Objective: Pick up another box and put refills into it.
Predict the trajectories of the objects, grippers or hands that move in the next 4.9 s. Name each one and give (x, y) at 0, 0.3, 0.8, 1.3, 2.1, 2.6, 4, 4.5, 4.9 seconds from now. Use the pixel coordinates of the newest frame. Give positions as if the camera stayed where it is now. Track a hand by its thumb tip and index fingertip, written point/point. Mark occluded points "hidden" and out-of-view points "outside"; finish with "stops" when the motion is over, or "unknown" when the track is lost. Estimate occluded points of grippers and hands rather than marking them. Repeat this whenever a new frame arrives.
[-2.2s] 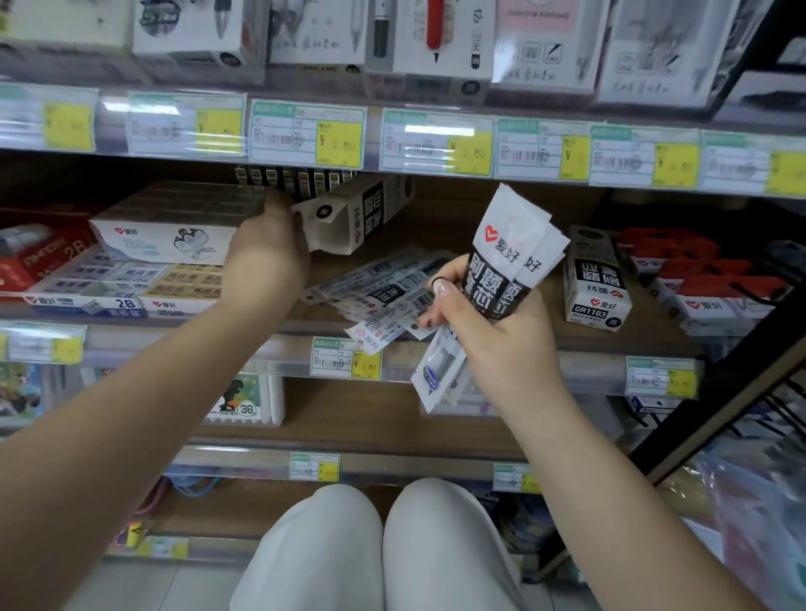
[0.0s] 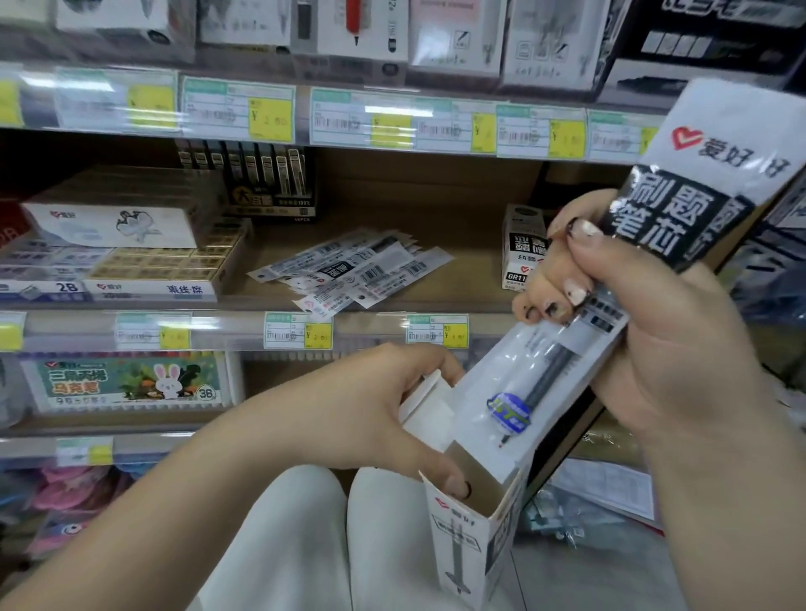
open white and black refill box: hidden (477, 526) (485, 530) (484, 526) (487, 530) (480, 517) (459, 468) (447, 472) (435, 480)
bunch of pen refill packets: hidden (583, 294) (538, 287) (537, 274) (537, 302) (535, 291) (468, 414) (447, 400) (432, 408)

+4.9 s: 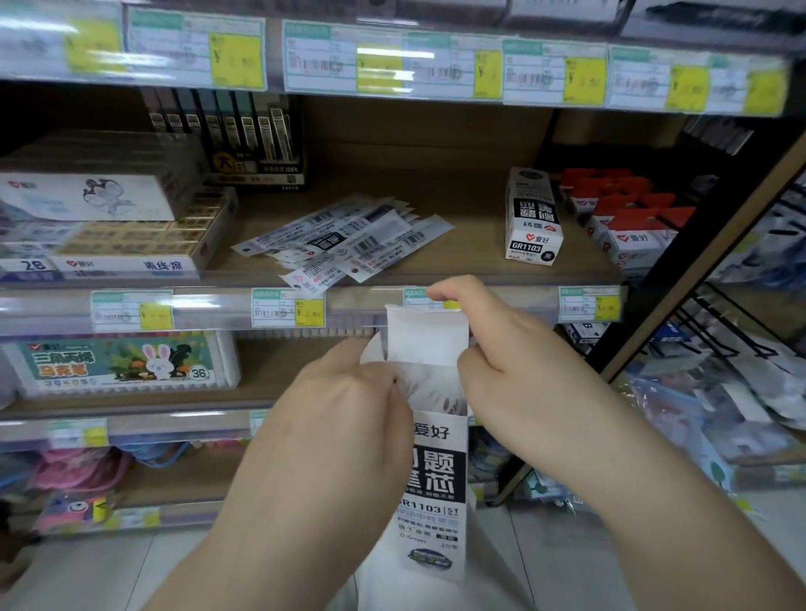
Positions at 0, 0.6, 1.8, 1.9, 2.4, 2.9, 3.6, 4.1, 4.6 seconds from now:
open white and black refill box: (435, 469) (433, 472) (432, 405) (435, 406) (453, 410) (453, 415) (451, 418) (415, 438) (363, 480)
bunch of pen refill packets: (365, 248) (365, 248) (340, 246) (340, 245) (355, 227) (351, 207) (335, 166) (338, 133) (466, 328)
left hand: (397, 383)/(394, 430) (474, 438)/(443, 414) (462, 410)/(436, 397) (461, 411)/(440, 395) (472, 425)/(450, 408) (477, 427)/(450, 411) (477, 431)/(447, 415) (436, 445)/(419, 431) (383, 468)/(386, 441)
right hand: (459, 334)/(413, 274) (377, 315)/(390, 284) (362, 238)/(337, 225) (361, 236)/(340, 223) (354, 237)/(351, 213) (372, 217)/(341, 171) (352, 189)/(339, 182) (320, 172)/(308, 168) (422, 337)/(417, 321)

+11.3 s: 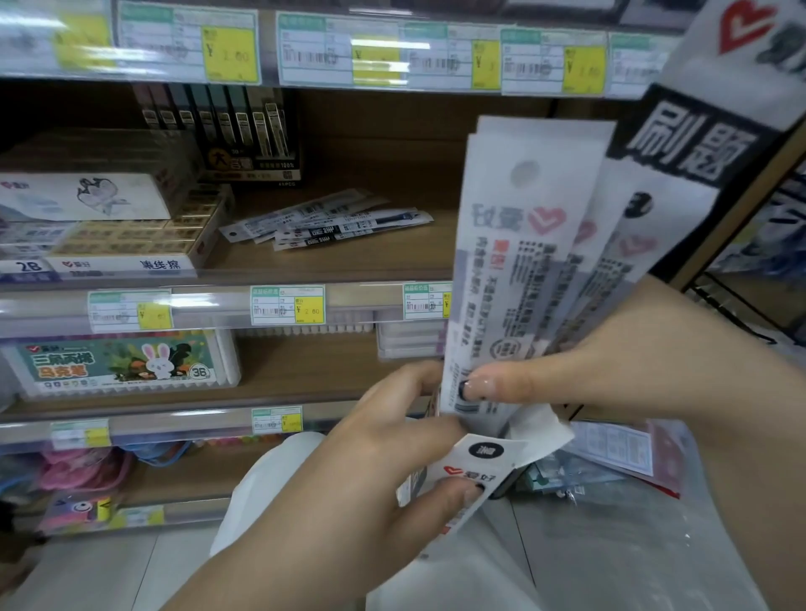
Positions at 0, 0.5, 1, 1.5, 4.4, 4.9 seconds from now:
open white and black refill box: (472, 479) (467, 481) (456, 477) (472, 479) (445, 480) (441, 472)
bunch of pen refill packets: hidden hidden (481, 344) (483, 384) (452, 413) (451, 404)
left hand: (482, 472)/(501, 445) (481, 466)/(499, 425) (474, 460)/(476, 441) (479, 473)/(489, 444) (483, 480)/(443, 428) (479, 475)/(441, 430)

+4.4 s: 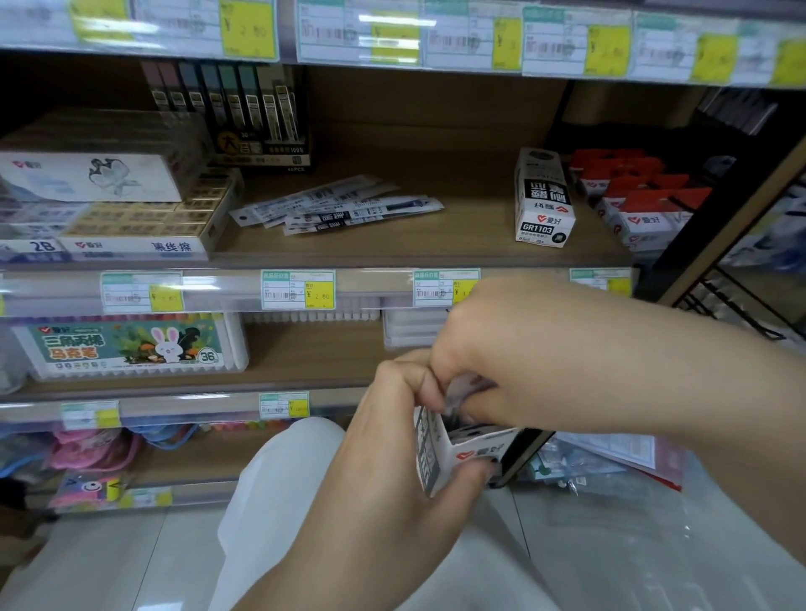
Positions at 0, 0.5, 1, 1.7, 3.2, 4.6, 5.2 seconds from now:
open white and black refill box: (460, 460) (456, 452) (459, 452) (469, 451) (458, 451) (447, 348) (437, 347)
bunch of pen refill packets: (463, 397) (463, 388) (470, 407) (474, 383) (457, 410) hidden hidden
bunch of pen refill packets: (360, 213) (360, 213) (360, 213) (360, 213) (360, 213) (345, 214) (359, 181)
left hand: (495, 461)/(459, 408) (493, 456)/(457, 411) (496, 464)/(454, 410) (504, 468)/(458, 411) (509, 484)/(469, 404) (480, 380)/(448, 317) (474, 386)/(441, 319)
right hand: (470, 394)/(468, 391) (448, 371)/(444, 374) (438, 380)/(443, 379) (443, 353)/(446, 353) (437, 372)/(422, 385) (378, 211)/(353, 203) (403, 191)/(375, 166)

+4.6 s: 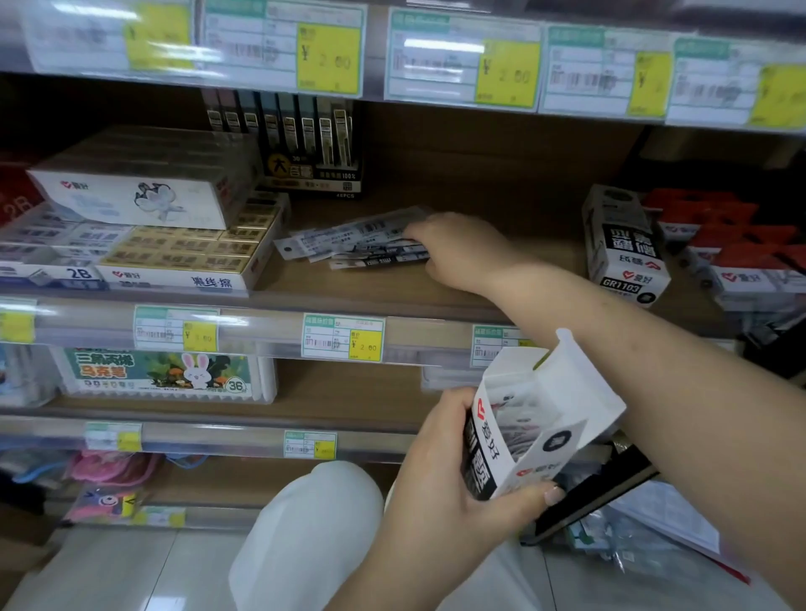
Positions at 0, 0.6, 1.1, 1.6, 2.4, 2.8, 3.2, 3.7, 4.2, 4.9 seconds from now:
open white and black refill box: (523, 441) (513, 443) hidden hidden (534, 541) (538, 540) (550, 544) (517, 531) (534, 537) (527, 545)
bunch of pen refill packets: (397, 249) (420, 221) hidden hidden (733, 244) (730, 254) (661, 257) (603, 327) (592, 369) (537, 418)
right hand: (432, 249)/(405, 237) (468, 234)/(438, 204) unknown

